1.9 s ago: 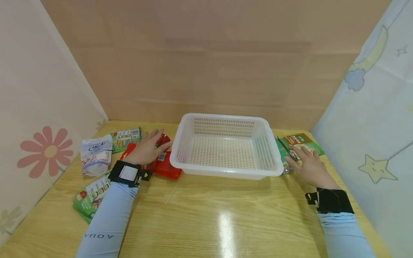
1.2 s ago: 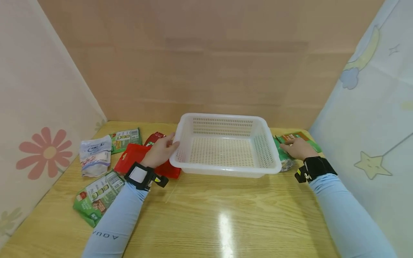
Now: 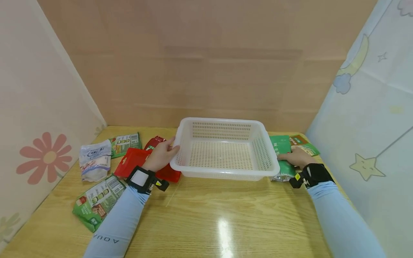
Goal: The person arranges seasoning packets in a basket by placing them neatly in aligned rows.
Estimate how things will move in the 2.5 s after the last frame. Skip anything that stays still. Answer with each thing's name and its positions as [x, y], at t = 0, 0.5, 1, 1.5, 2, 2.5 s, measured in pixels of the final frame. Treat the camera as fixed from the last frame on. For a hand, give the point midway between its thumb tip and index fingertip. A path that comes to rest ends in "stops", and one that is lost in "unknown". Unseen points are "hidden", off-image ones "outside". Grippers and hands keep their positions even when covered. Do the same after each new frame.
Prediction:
green stand-up pouch: [283, 158] [295, 152] [311, 137] [318, 130] [295, 121] [260, 124]
left hand: [180, 142] [180, 142] [181, 142] [180, 141] [186, 132] [217, 120]
right hand: [286, 158] [300, 157] [313, 143] [316, 135] [296, 128] [266, 128]

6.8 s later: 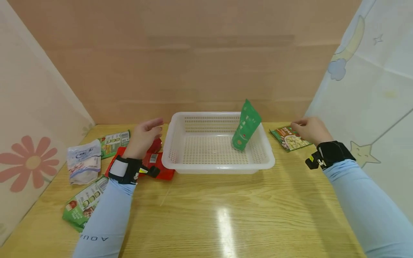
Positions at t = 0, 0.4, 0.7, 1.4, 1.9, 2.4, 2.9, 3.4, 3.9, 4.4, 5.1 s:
green and brown soup mix packet: [290, 138] [290, 138] [288, 137] [289, 137] [293, 134] [305, 134] [310, 127] [306, 125] [292, 126] [277, 131] [251, 140]

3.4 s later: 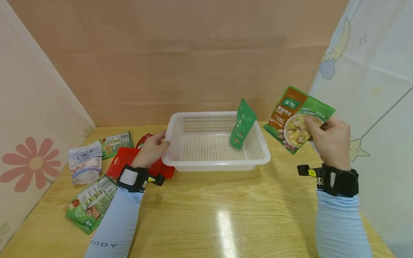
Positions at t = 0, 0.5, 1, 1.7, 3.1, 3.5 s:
green and brown soup mix packet: [297, 120] [284, 121] [271, 126] [247, 136] [233, 133] [229, 127]
left hand: [169, 136] [171, 135] [175, 135] [180, 137] [178, 137] [177, 137]
right hand: [313, 116] [298, 118] [283, 123] [258, 132] [242, 126] [237, 121]

